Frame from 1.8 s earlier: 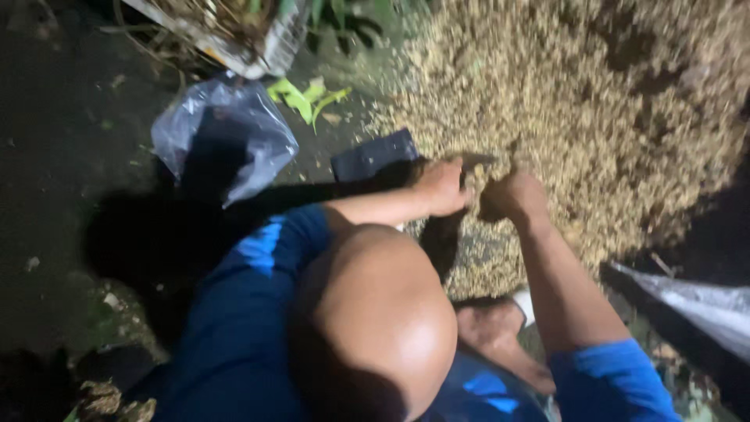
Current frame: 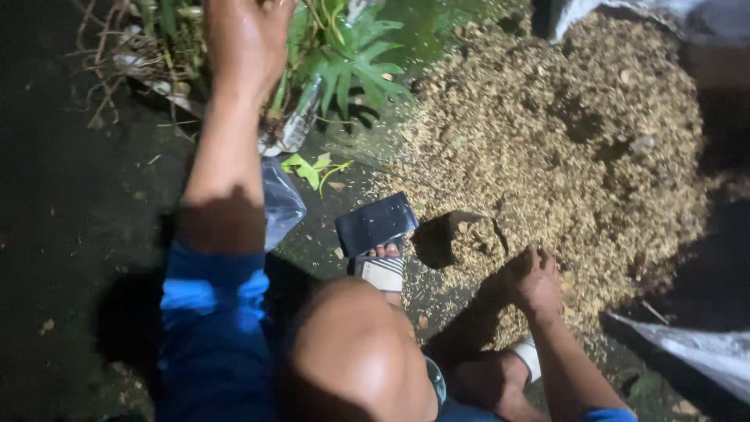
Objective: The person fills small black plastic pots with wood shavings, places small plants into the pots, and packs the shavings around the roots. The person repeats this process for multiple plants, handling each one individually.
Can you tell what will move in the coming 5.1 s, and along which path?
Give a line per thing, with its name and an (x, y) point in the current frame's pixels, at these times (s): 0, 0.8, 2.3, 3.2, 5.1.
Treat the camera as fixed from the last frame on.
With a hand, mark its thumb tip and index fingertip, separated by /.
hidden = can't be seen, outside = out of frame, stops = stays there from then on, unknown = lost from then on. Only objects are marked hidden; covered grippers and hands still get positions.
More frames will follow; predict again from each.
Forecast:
black plastic pot filled with shavings: (476, 241) (461, 248) (486, 251) (480, 239) (466, 243)
green and white leafed cutting: hidden (541, 199) (533, 197) (533, 205) (510, 201)
left hand: (302, 1)/(286, 0) (473, 235)/(480, 229) (485, 241)/(494, 235) (475, 233)/(483, 228) unknown
right hand: (505, 269)/(532, 243) (457, 290)/(484, 232) (476, 277)/(494, 235) (482, 245)/(491, 229) (492, 281)/(494, 269)

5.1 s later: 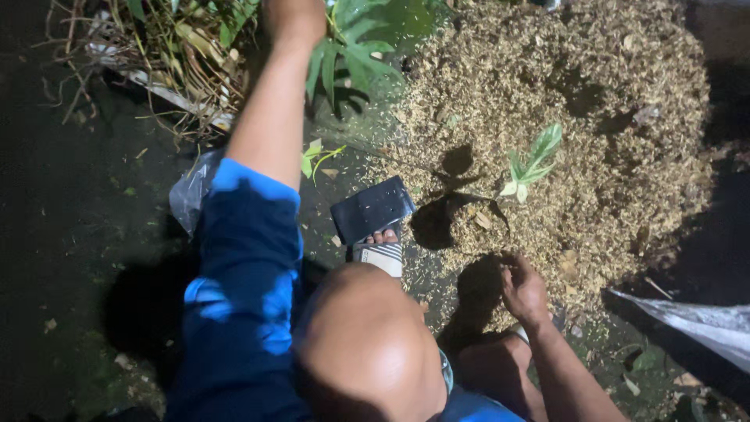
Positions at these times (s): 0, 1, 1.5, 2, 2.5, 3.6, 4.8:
pale yellow-green leafed cutting: hidden (498, 131) (448, 153) (415, 171) (412, 194) (423, 184) (422, 199)
right hand: (505, 269)/(506, 257) (469, 230)/(472, 210) (475, 238)/(481, 222) (457, 268)/(462, 240) (463, 255)/(464, 235) (464, 247)/(465, 234) (463, 235)/(468, 230)

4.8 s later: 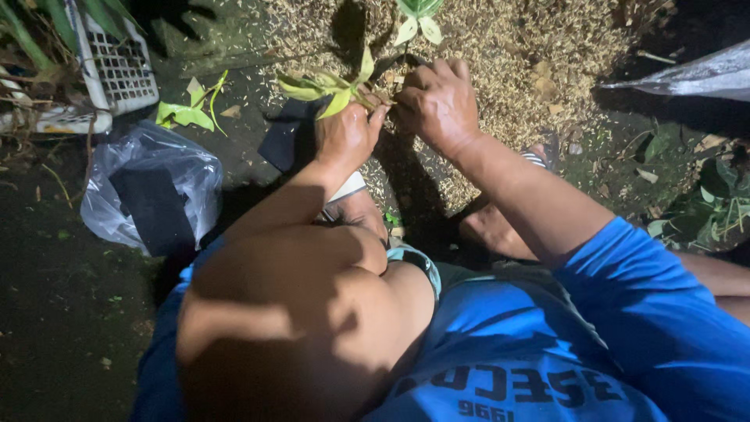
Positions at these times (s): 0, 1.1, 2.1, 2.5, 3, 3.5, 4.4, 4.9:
pale yellow-green leafed cutting: (340, 88) (359, 65) (364, 45) stops
bright lime-green leafed cutting: (191, 109) (191, 109) (206, 87) (258, 122) (350, 186) (431, 179) (473, 128) hidden
left hand: (384, 110)/(381, 105) (386, 108)/(384, 93) (210, 99)/(205, 84) (249, 105)/(242, 88) (354, 126)/(349, 113) (438, 154)/(437, 127) (444, 125)/(443, 117) (447, 113)/(443, 111)
right hand: (397, 108)/(401, 99) (407, 116)/(419, 99) (437, 144)/(437, 107) (430, 139)/(436, 103) (441, 138)/(441, 106) (458, 127)/(444, 110) (451, 143)/(453, 114) (480, 147)/(480, 120)

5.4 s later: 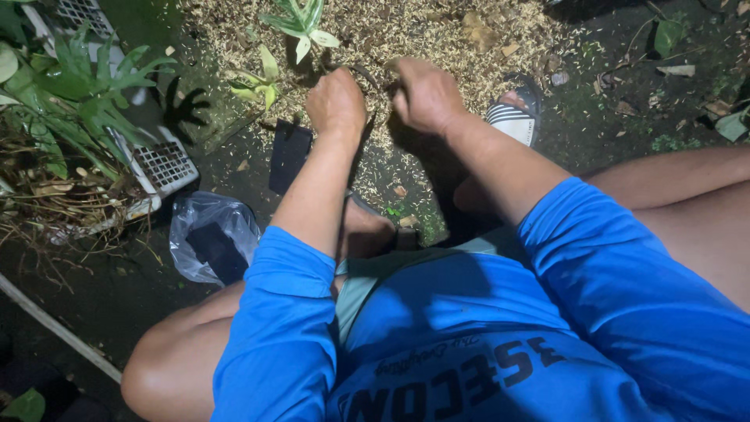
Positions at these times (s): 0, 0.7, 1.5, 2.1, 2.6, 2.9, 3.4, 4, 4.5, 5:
bright lime-green leafed cutting: hidden (360, 117) (362, 119) (346, 128) (308, 129) (308, 129) (308, 118) (342, 85) (331, 77) (331, 77)
left hand: (340, 80)/(346, 86) (340, 91)/(340, 84) (341, 94)/(338, 85) (331, 77)/(332, 79) (302, 152)/(295, 146) (303, 136)/(285, 124) (291, 129)/(288, 107) (300, 126)/(293, 110) (300, 130)/(291, 117) (331, 118)/(325, 97)
right hand: (402, 94)/(397, 61) (378, 89)/(371, 68) (372, 68)/(365, 53) (368, 110)/(349, 84) (362, 92)/(339, 78) (350, 100)/(337, 86) (328, 115)/(320, 83) (356, 66)/(359, 67) (370, 52)/(375, 55) (370, 101)/(354, 77)

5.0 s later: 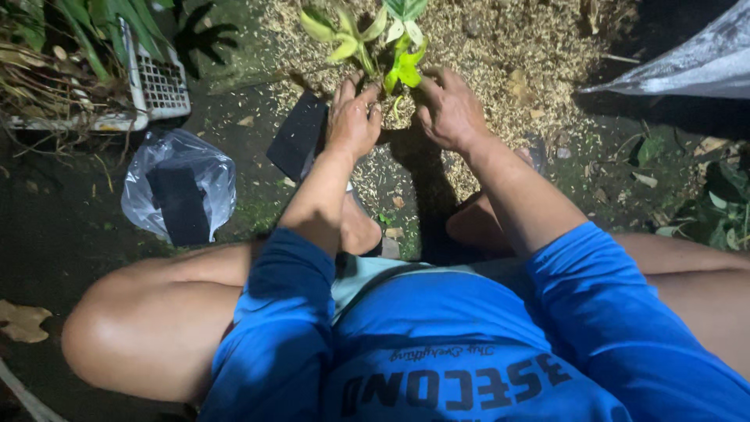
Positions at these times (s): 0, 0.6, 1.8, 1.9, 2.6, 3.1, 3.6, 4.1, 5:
black plastic pot filled with shavings: (398, 105) (397, 102) (384, 80) (379, 59) (136, 22) (87, 187) (180, 290) (232, 356) (181, 405)
green and white leafed cutting: (404, 19) (404, 19) outside outside outside outside (4, 372) outside hidden
pale yellow-green leafed cutting: (348, 35) (348, 35) outside outside outside outside outside outside outside
bright lime-green leafed cutting: (404, 68) (404, 68) (393, 28) outside outside outside (98, 337) (178, 404) hidden
left hand: (379, 108)/(381, 86) (376, 104)/(359, 61) (354, 81)/(352, 94) (344, 59)/(340, 78) (102, 53)/(120, 71) (86, 221)/(107, 217) (189, 305)/(205, 302) (245, 352)/(250, 349) (195, 400)/(198, 404)
right hand: (424, 108)/(418, 80) (419, 106)/(431, 74) (421, 51)/(418, 50) (436, 12)/(423, 25) (424, 17)/(420, 20) (486, 23)/(491, 7) (456, 67)/(445, 44) (455, 70)/(451, 66) (531, 110)/(505, 99)

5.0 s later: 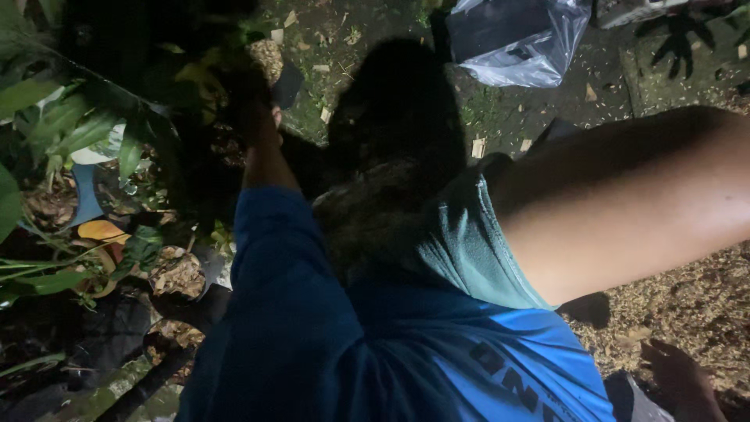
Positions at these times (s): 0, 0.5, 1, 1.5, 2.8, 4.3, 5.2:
black plastic pot filled with shavings: (270, 73) hidden hidden hidden hidden (437, 89) hidden
pale yellow-green leafed cutting: (205, 82) (258, 88) (324, 96) hidden hidden hidden hidden
flat black plastic bag pot: (553, 151) (553, 151) (553, 151) (561, 146) (591, 207) (607, 255) (590, 219)
flat black plastic bag pot: hidden hidden hidden hidden (658, 223) (637, 101) (661, 126)
left hand: (275, 86)/(260, 85) (305, 95)/(280, 78) (546, 167)/(568, 130) (588, 168)/(606, 147) (650, 236)/(646, 230) (653, 93)/(655, 77) (660, 227)/(668, 220)
right hand: (639, 367)/(635, 341) (625, 344)/(632, 324) (554, 290)/(555, 288) (585, 282)/(608, 262) (642, 246)/(638, 251) (693, 275)/(695, 269) (683, 260)/(686, 261)

